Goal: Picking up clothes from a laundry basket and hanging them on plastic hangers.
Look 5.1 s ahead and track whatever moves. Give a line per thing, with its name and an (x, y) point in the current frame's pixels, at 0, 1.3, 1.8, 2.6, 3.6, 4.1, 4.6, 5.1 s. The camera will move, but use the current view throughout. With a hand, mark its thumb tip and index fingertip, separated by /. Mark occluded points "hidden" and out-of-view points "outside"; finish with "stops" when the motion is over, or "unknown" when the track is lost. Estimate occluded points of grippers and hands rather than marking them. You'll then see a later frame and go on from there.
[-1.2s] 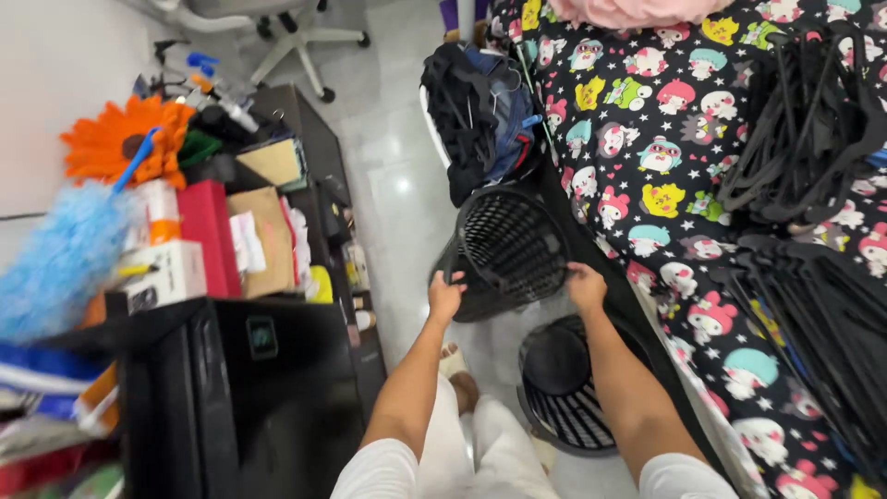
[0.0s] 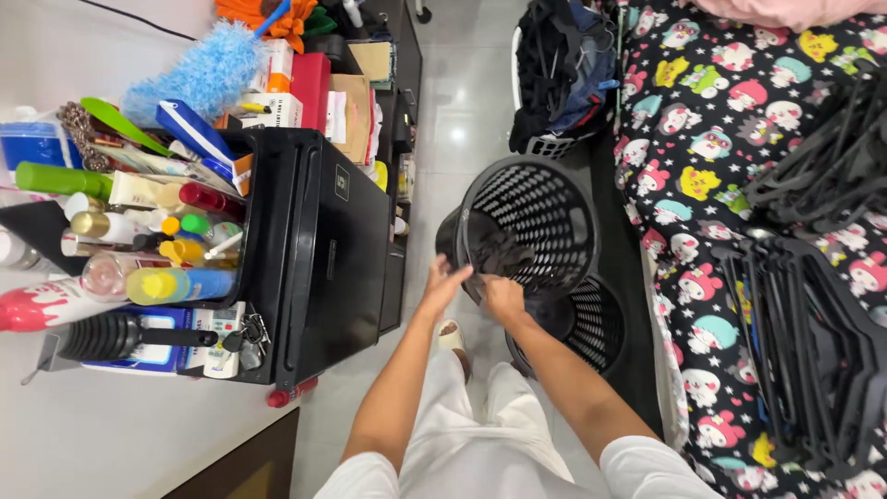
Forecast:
black round laundry basket: (521, 231) (578, 290) (569, 319) (560, 308) stops
dark gray-brown garment: (499, 252) (608, 333) (661, 432) (633, 384) (557, 322) (648, 276) (665, 271) (674, 256)
black plastic hanger: hidden (676, 315) (700, 371) (627, 338) (552, 290) (532, 245) (551, 223) (642, 210)
left hand: (469, 269)/(443, 255) (513, 334)/(509, 309) (529, 356)/(517, 341) (605, 330)/(612, 320) (565, 305)/(568, 284) (525, 249)/(509, 249) (627, 285)/(563, 221) (617, 197)/(633, 172)
right hand: (486, 286)/(479, 277) (690, 352)/(704, 340) (735, 421)/(746, 404) (685, 397)/(690, 379) (581, 300)/(578, 276) (725, 195)/(716, 185) (744, 213)/(730, 209) (811, 254)/(798, 218)

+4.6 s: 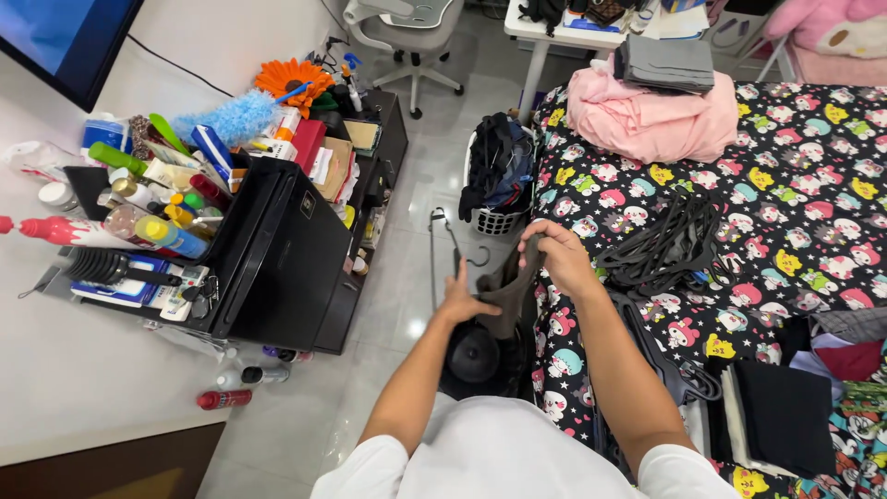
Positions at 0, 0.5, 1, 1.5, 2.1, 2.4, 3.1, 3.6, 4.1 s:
dark gray-brown garment: (510, 291) (514, 279) (502, 308) (495, 330) (489, 335) (538, 338) (528, 383) (543, 356) (548, 355)
black plastic hanger: (449, 254) (501, 248) (569, 240) (599, 235) (530, 260) (577, 323) (660, 415) hidden hidden
left hand: (499, 311)/(459, 255) (476, 229)/(493, 217) (521, 267)/(535, 255) (487, 287)/(495, 299) (508, 280)/(515, 276) (547, 301)/(552, 304) (562, 354)/(565, 358) (563, 335)/(569, 337) (568, 320)/(575, 322)
right hand: (537, 242)/(527, 238) (578, 277)/(577, 255) (528, 260)/(527, 235) (612, 219)/(598, 211) (559, 293)/(552, 291) (602, 358)/(603, 348) (695, 442)/(695, 436) (702, 342)/(704, 335) (658, 310)/(672, 294)

